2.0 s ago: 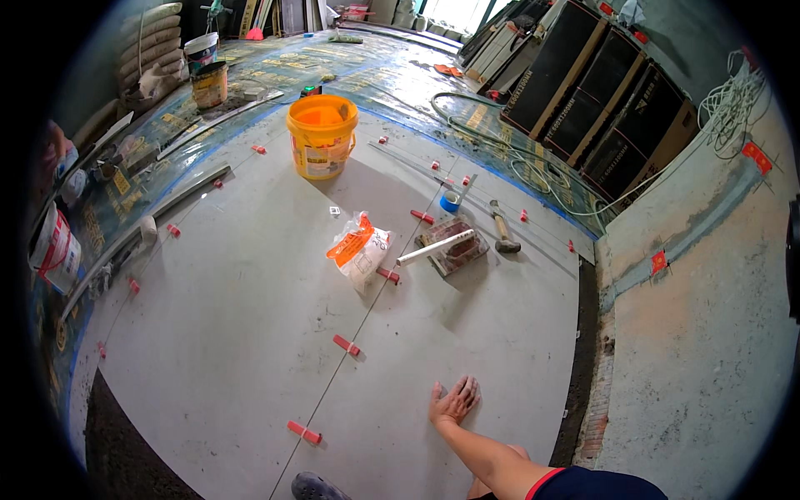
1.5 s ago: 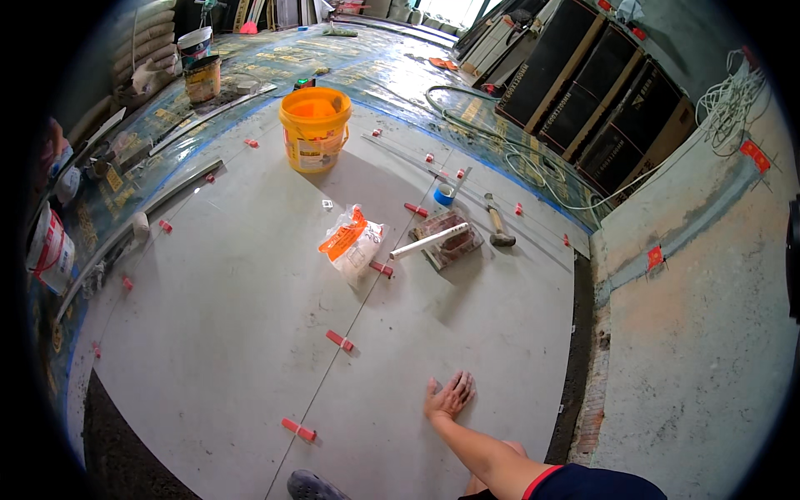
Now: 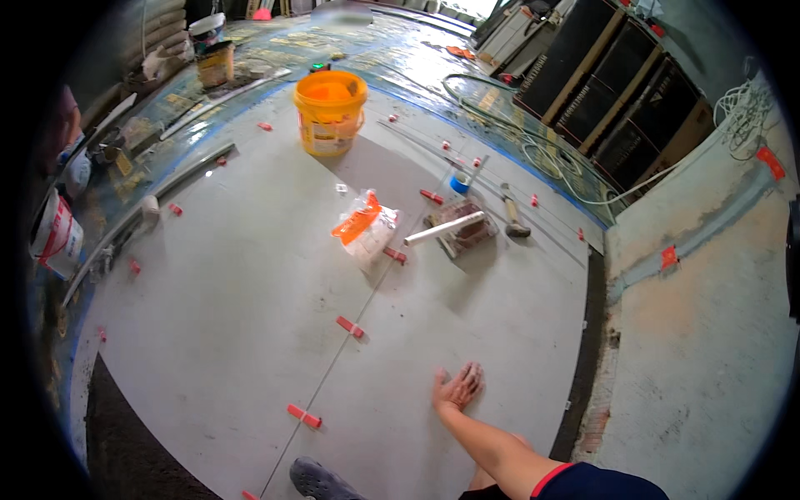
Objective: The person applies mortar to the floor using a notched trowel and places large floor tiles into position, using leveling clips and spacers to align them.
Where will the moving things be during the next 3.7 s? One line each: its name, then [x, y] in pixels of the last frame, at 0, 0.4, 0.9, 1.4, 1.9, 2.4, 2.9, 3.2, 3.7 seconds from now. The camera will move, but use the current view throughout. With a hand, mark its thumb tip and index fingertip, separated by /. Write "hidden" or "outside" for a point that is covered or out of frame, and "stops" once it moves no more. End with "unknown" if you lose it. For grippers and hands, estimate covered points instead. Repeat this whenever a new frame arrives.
left hand: outside outside outside outside outside outside outside/[260, 499] outside outside

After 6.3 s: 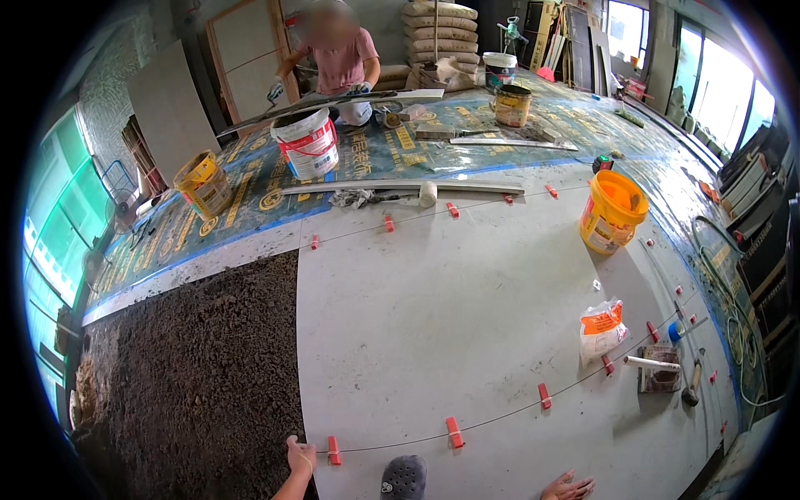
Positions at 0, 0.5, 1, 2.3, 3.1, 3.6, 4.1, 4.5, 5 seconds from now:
left hand: [312, 447]/[294, 438] [310, 449]/[292, 438] [307, 449]/[295, 439] outside [419, 464]/[405, 460] [418, 464]/[401, 463] stops

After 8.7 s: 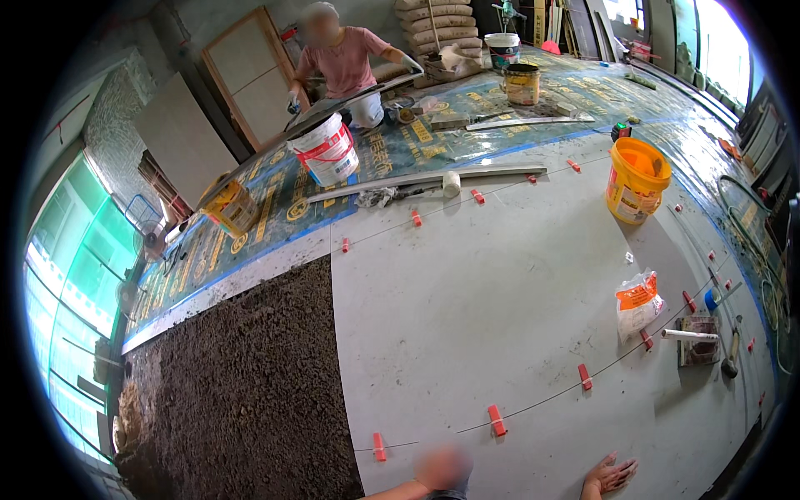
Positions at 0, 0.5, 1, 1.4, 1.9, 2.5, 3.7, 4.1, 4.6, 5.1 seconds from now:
left hand: [461, 457]/[457, 456] [462, 461]/[459, 459] [460, 459]/[449, 462] [370, 474]/[364, 470] [364, 465]/[358, 452] [362, 462]/[356, 450] [370, 461]/[360, 447] stops

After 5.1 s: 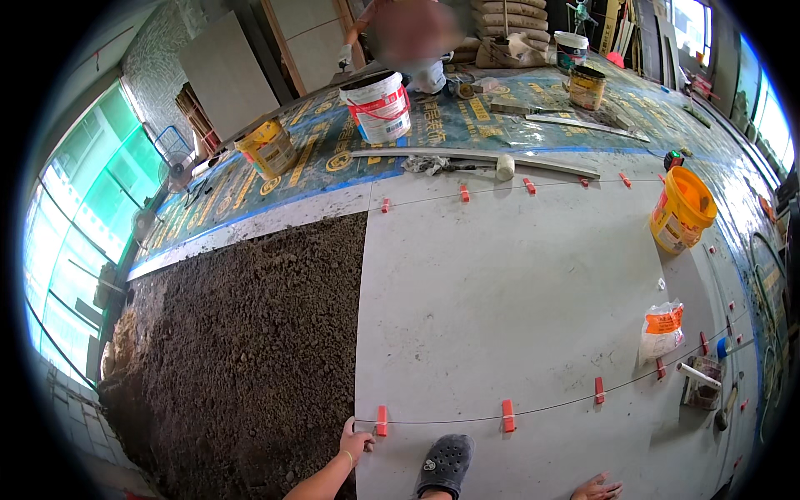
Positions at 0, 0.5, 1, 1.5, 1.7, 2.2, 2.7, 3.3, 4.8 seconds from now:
left hand: [370, 437]/[358, 418] [371, 438]/[360, 419] [372, 438]/[356, 419] [370, 437]/[357, 423] [364, 431]/[355, 418] [374, 423]/[380, 422] [364, 427]/[375, 425] [352, 428]/[371, 424] [362, 423]/[370, 424]

